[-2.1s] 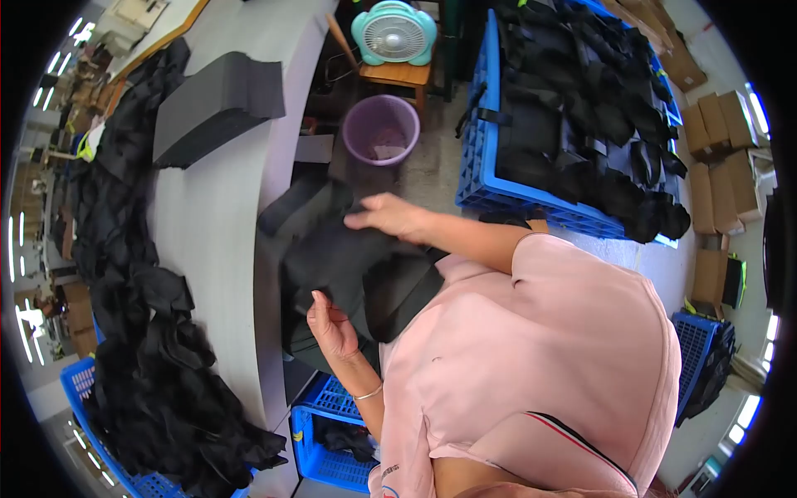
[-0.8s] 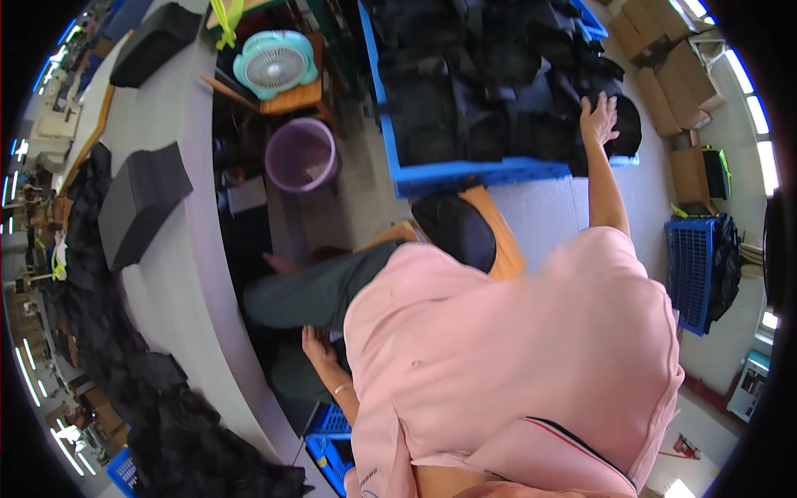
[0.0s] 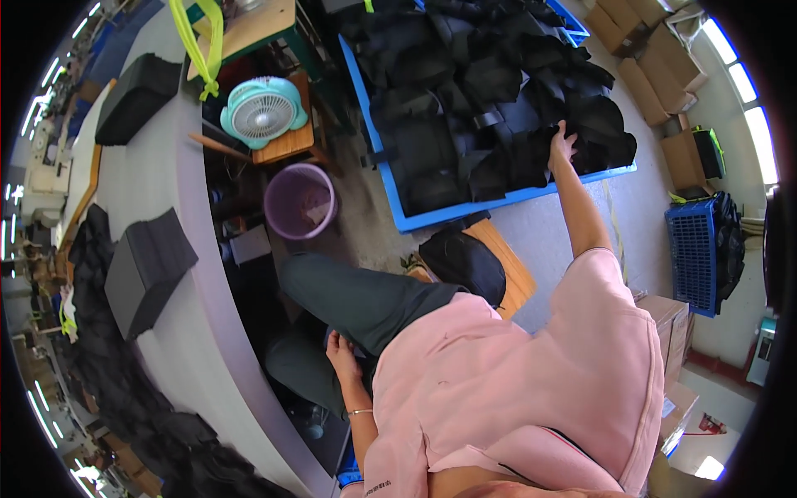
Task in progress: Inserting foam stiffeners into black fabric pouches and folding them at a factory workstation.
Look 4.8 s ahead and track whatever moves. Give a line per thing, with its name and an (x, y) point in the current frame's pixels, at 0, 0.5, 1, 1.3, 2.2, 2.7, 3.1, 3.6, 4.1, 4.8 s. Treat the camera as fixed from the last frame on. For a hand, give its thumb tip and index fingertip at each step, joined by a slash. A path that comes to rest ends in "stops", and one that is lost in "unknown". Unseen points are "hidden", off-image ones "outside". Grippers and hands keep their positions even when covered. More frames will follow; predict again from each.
left hand: (342, 331)/(340, 325) (374, 198)/(348, 182) (407, 162)/(369, 141) (407, 162)/(369, 142) (401, 165)/(363, 145) (400, 165)/(362, 146) (402, 161)/(366, 142) (399, 161)/(363, 143) stops
right hand: (561, 119)/(578, 135) (520, 126)/(551, 105) (393, 75)/(398, 45) (413, 98)/(415, 73) (506, 64)/(514, 42) (520, 65)/(515, 43) (456, 73)/(460, 56) (568, 123)/(589, 108) (588, 127)/(601, 118) (537, 118)/(563, 102)

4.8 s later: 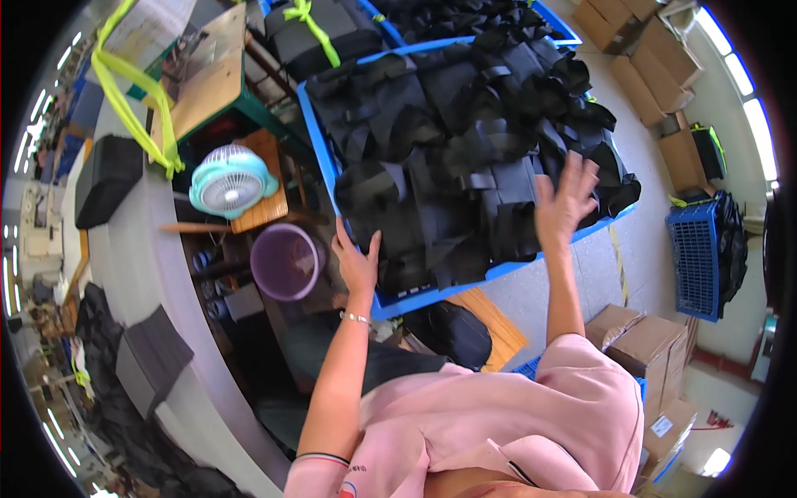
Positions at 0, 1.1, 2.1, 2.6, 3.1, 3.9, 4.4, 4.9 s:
black fabric pouch: hidden (208, 485) (208, 485) (232, 497) outside (292, 463) (304, 445) (263, 447)
left hand: (377, 234)/(336, 219) (332, 345)/(305, 335) (239, 478)/(232, 479) (251, 491)/outside (265, 494)/(258, 494) (277, 487)/(261, 489) (275, 489)/(263, 487) (286, 480)/(287, 475)
right hand: (532, 181)/(564, 159) (420, 226)/(410, 197) (284, 459)/(258, 467) (295, 467)/(275, 475) (255, 471)/(253, 471) (254, 456)/(240, 448) (229, 473)/(223, 467) (265, 445)/(262, 442)

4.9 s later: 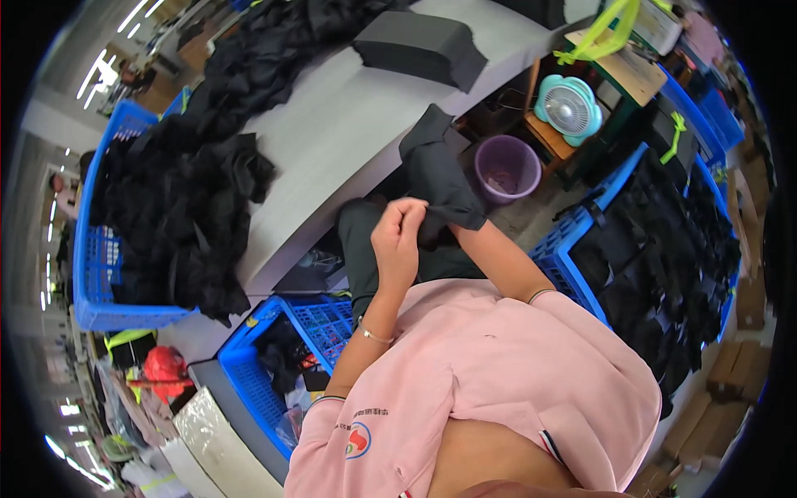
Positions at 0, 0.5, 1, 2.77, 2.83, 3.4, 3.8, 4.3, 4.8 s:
black fabric pouch: (438, 174) (336, 209) (368, 207) (337, 247) (344, 236) (349, 236) (330, 224) (310, 193) (337, 158)
left hand: (415, 207)/(417, 207) (281, 163)/(295, 174) (347, 181)/(346, 181) (372, 277)/(363, 255) (381, 284)/(372, 261) (369, 244)/(359, 220) (330, 220)/(318, 201) (324, 239)/(319, 228) (359, 206)/(354, 198)
right hand: (392, 182)/(392, 178) (398, 240)/(393, 236) (379, 185)/(374, 168) (362, 193)/(363, 201) (360, 174)/(356, 183) (368, 194)/(358, 175) (380, 205)/(380, 208) (353, 136)/(350, 143) (366, 97)/(367, 83)

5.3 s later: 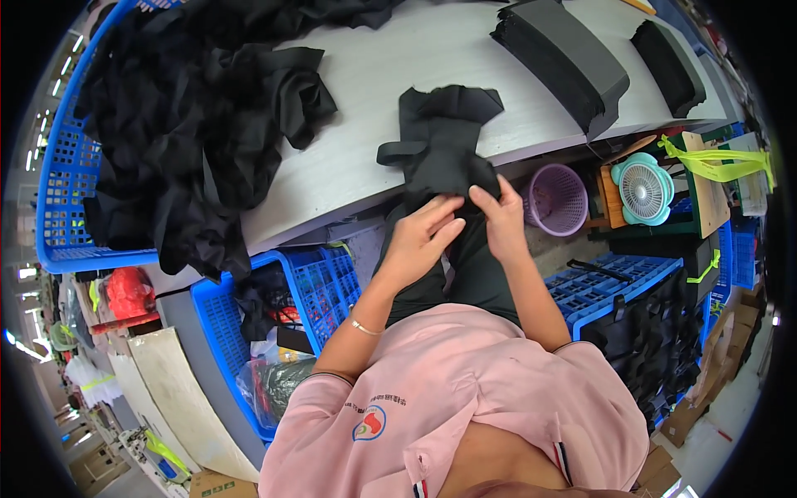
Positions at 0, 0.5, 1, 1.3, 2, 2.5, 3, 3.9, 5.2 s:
black fabric pouch: (446, 143) (456, 162) (461, 148) (459, 127) (418, 104) (411, 92) (409, 84) (409, 84) (436, 98)
dark grey foam stiffener sheet: (574, 46) (574, 46) (574, 46) (574, 46) (574, 46) (574, 46) (579, 36) (485, 241) (463, 226)
left hand: (450, 219)/(451, 206) (411, 166)/(435, 166) (455, 186)/(461, 152) (452, 168)/(456, 133) (390, 157)/(379, 134) (395, 104)/(391, 92) outside (461, 233)/(508, 225) (448, 173)/(464, 160)
right hand: (470, 194)/(470, 175) (505, 189)/(494, 186) (490, 194)/(488, 180) (464, 184)/(467, 182) (482, 149)/(489, 118) (489, 125)/(499, 102) (589, 67)/(589, 64) (492, 291)/(490, 285) (462, 179)/(464, 166)

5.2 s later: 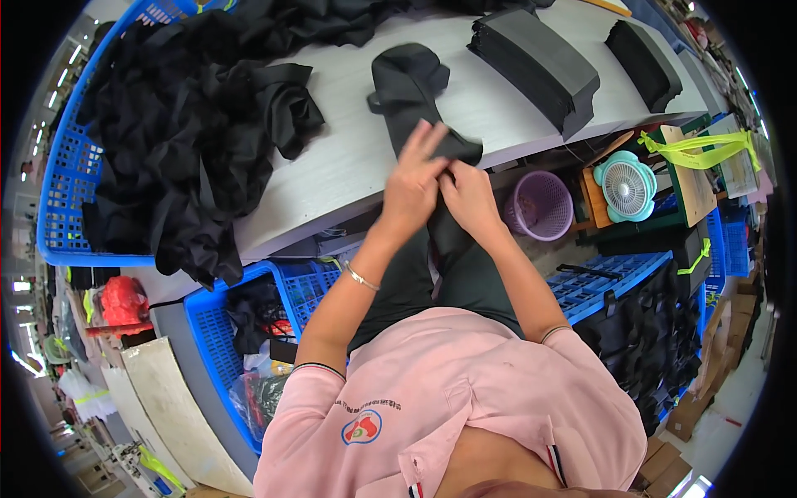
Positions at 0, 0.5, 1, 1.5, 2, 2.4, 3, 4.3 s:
black fabric pouch: (415, 106) (462, 150) (468, 161) (459, 162) (438, 139) (433, 134) (421, 131) (433, 220)
left hand: (428, 174)/(443, 161) (450, 241)/(422, 192) (449, 234)/(465, 199) (447, 245)/(453, 206) (388, 217)/(387, 193) (416, 215)/(423, 214) (417, 214)/(406, 204) (412, 233)/(406, 214)
right hand: (443, 182)/(445, 170) (476, 163)/(463, 153) (480, 183)/(472, 170) (474, 180)/(464, 169) (431, 190)/(428, 171) (417, 199)/(412, 176) (404, 192)/(410, 185) (475, 215)/(472, 214)

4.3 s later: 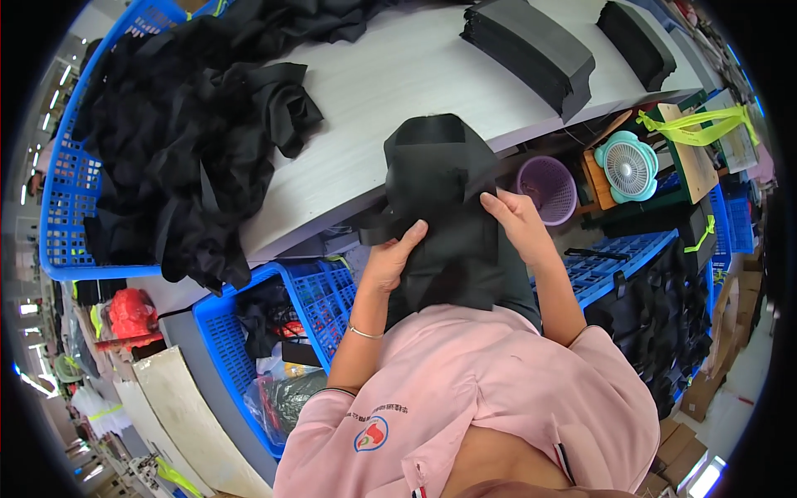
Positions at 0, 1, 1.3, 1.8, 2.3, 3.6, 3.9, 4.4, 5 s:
black fabric pouch: (441, 209) (440, 245) (521, 250) (688, 298) hidden hidden hidden hidden hidden
black fabric pouch: (286, 107) (286, 107) (286, 107) (286, 107) (280, 102) (425, 140) (474, 191) (458, 203) (405, 182)
left hand: (420, 224)/(412, 206) (411, 237)/(425, 223) (486, 251)/(490, 217) (463, 251)/(461, 236) (295, 123)/(274, 113) (431, 160)/(431, 148) (513, 268)/(522, 255) (438, 190)/(445, 185) (353, 126)/(365, 128)
right hand: (483, 202)/(480, 201) (468, 238)/(474, 245) (552, 244)/(559, 248) (713, 301)/(715, 309) (523, 230)/(524, 211) (422, 198)/(413, 181) (437, 133)/(423, 130) (459, 211)/(423, 165) (445, 242)/(436, 231)

